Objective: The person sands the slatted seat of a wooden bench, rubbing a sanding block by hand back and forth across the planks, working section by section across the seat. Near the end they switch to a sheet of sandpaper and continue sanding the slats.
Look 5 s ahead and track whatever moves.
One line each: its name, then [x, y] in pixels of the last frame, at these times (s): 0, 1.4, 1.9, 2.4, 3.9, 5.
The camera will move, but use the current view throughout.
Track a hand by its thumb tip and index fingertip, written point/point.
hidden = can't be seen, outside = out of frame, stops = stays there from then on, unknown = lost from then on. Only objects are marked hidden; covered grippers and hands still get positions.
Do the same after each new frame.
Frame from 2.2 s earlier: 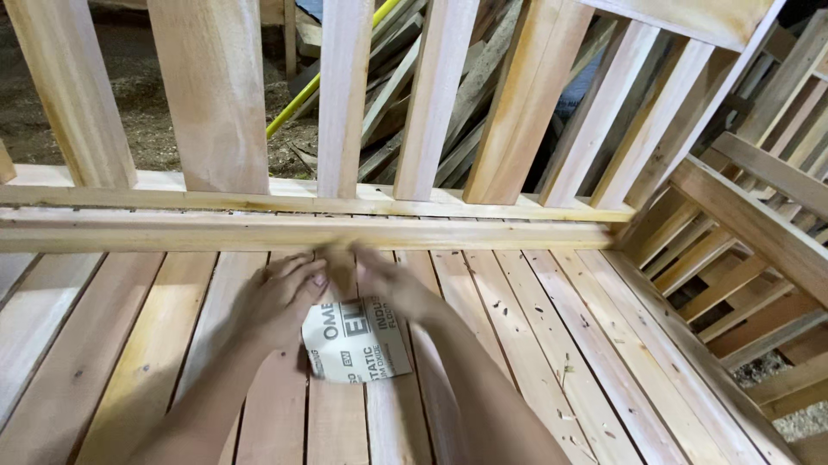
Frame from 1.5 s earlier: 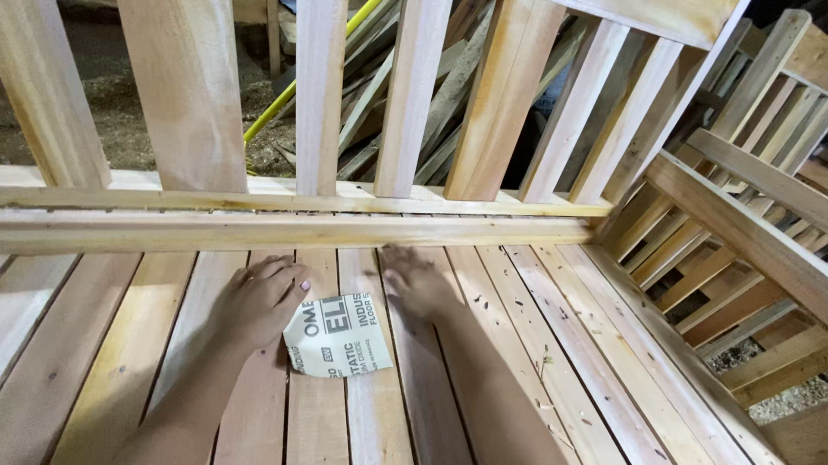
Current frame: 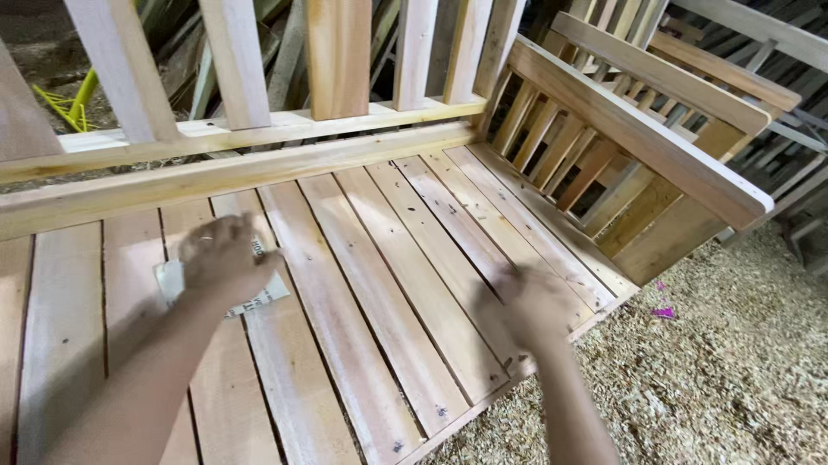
folded sandpaper sheet with printed backing: [222, 280] [373, 287] [335, 258] [337, 262] [321, 276] [366, 304]
left hand: [279, 253]/[245, 218] [408, 238]/[389, 230] [364, 211]/[349, 199] [364, 213]/[348, 188] [309, 227]/[294, 223] [194, 238]/[183, 219]
right hand: [478, 293]/[497, 273] [547, 287]/[563, 293] [435, 215]/[440, 204] [402, 178]/[406, 172] [595, 302]/[622, 295] [345, 336]/[329, 290]

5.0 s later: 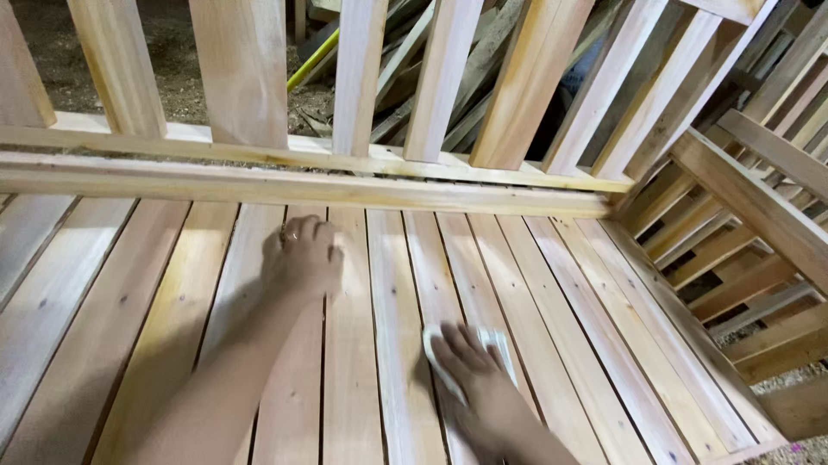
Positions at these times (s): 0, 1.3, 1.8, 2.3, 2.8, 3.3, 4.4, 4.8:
folded sandpaper sheet with printed backing: [471, 360] [479, 323] [485, 350] [457, 310] [432, 252] [452, 231] [433, 353] [403, 290]
left hand: [340, 249]/[336, 230] [352, 260]/[338, 234] [351, 260]/[335, 227] [349, 263]/[333, 232] [349, 265]/[334, 235] [348, 263]/[334, 233] [292, 252]/[278, 221] [290, 252]/[280, 220]
right hand: [443, 385]/[438, 333] [443, 328]/[438, 302] [456, 358]/[450, 321] [425, 327]/[430, 286] [399, 267]/[410, 244] [422, 242]/[431, 222] [402, 375]/[392, 329] [372, 323]/[360, 283]

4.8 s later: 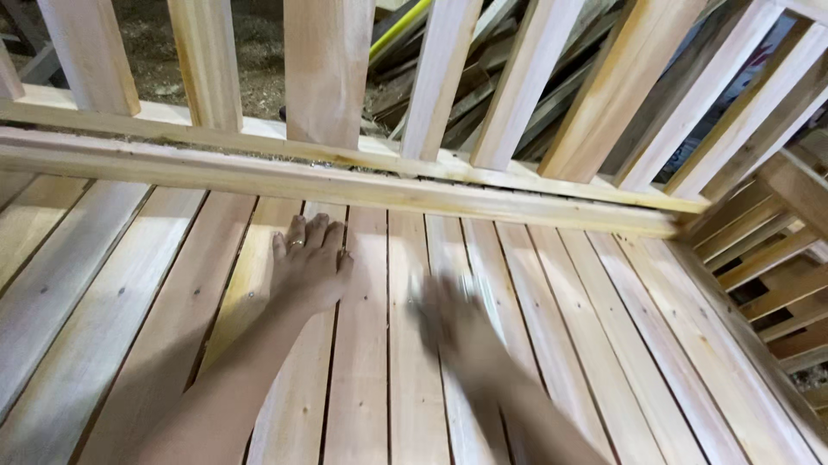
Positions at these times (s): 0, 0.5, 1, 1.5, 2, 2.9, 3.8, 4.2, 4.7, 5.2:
folded sandpaper sheet with printed backing: [459, 304] [411, 249] [451, 292] [430, 294] [459, 276] [396, 408] [362, 234] [374, 423] [392, 344] [395, 288]
left hand: [346, 255]/[336, 222] [336, 229]/[338, 223] [353, 246]/[350, 237] [357, 246]/[347, 227] [351, 244]/[344, 227] [302, 259]/[301, 232] [274, 267]/[271, 236] [272, 262]/[266, 233] [271, 264]/[268, 236] [333, 276]/[334, 244]
right hand: [425, 336]/[415, 293] [375, 277]/[378, 232] [448, 297]/[434, 297] [442, 279]/[436, 272] [432, 291]/[434, 246] [342, 432]/[335, 372] [313, 252]/[320, 212] [332, 447]/[307, 409] [346, 386]/[334, 332] [352, 329]/[353, 267]

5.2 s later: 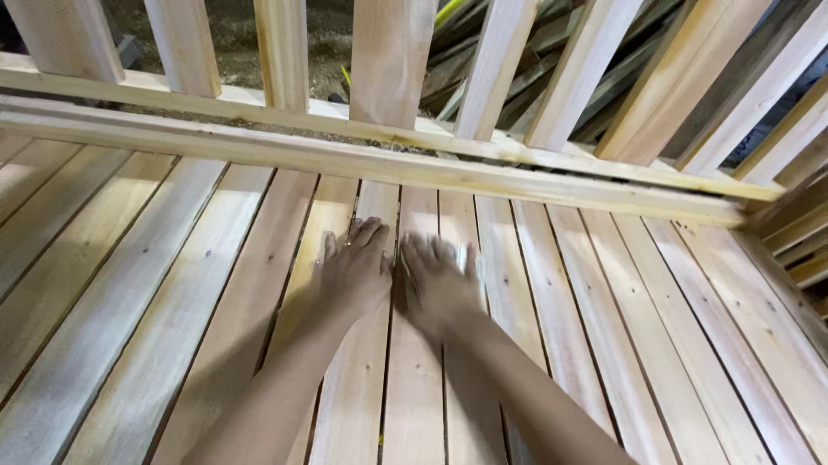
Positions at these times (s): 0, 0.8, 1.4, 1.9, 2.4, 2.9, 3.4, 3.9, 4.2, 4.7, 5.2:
folded sandpaper sheet with printed backing: [446, 267] [440, 360] [439, 342] [453, 262] [474, 284] [466, 235] [435, 213] [442, 209] [464, 282] [482, 311] [525, 322]
left hand: [385, 254]/[386, 223] [380, 256]/[384, 241] [380, 255]/[385, 241] [378, 259]/[385, 241] [391, 261]/[389, 228] [448, 274]/[453, 264] [452, 238]/[457, 220] [457, 235]/[456, 225] [474, 302]/[477, 283] [492, 327]/[498, 303] [540, 338]/[544, 313]
right hand: [404, 305]/[406, 245] [396, 392]/[388, 341] [403, 394]/[398, 343] [412, 291]/[419, 252] [431, 300]/[430, 273] [551, 230]/[526, 229] [525, 253]/[515, 250] [544, 251]/[534, 246] [574, 247]/[560, 243] [570, 248]/[557, 245] [588, 254]/[576, 249]

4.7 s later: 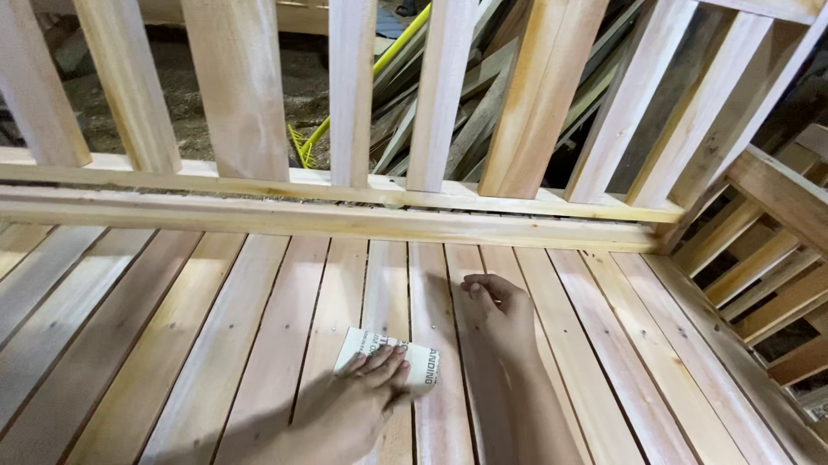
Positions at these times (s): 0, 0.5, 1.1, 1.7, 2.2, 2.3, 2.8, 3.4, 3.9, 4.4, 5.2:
folded sandpaper sheet with printed backing: [388, 362] [421, 370] [429, 375] [434, 380] [452, 362] [459, 359] [467, 396] [420, 390] [406, 333] [394, 278] [378, 390]
left hand: [397, 378]/[407, 351] [435, 387]/[440, 358] [437, 393]/[445, 348] [445, 388]/[448, 368] [457, 377]/[465, 356] [459, 380]/[469, 353] [482, 419]/[494, 379] [439, 408]/[447, 371] [413, 359]/[421, 336] [407, 302]/[409, 294] [385, 400]/[399, 385]
right hand: [475, 287]/[465, 285] [495, 291]/[485, 286] [495, 300]/[493, 286] [516, 315]/[504, 278] [542, 305]/[536, 272] [546, 304]/[537, 277] [547, 306]/[537, 284] [522, 302]/[510, 285] [508, 297]/[496, 281] [496, 291]/[483, 277] [476, 278]/[462, 263]

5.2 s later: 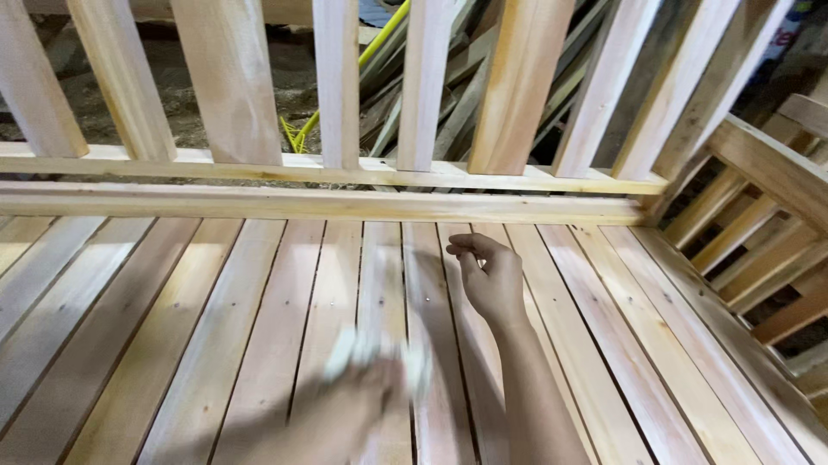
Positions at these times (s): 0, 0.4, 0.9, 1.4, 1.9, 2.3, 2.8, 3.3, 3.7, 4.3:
folded sandpaper sheet with printed backing: [378, 363] [388, 239] [399, 300] [433, 323] [461, 294] [456, 243] [478, 240] [494, 260] [508, 286] [535, 248]
left hand: [384, 371]/[397, 357] [398, 268]/[412, 249] [409, 323]/[412, 317] [441, 342]/[455, 317] [477, 314]/[483, 298] [477, 261]/[478, 250] [506, 253]/[504, 236] [507, 299]/[504, 283] [515, 324]/[515, 307] [557, 289]/[551, 272]
right hand: [467, 252]/[454, 238] [483, 252]/[470, 238] [492, 271]/[484, 250] [513, 265]/[502, 244] [551, 270]/[541, 250] [554, 275]/[544, 255] [570, 280]/[560, 257] [597, 273]/[587, 252] [615, 271]/[604, 249] [653, 281]/[640, 261]

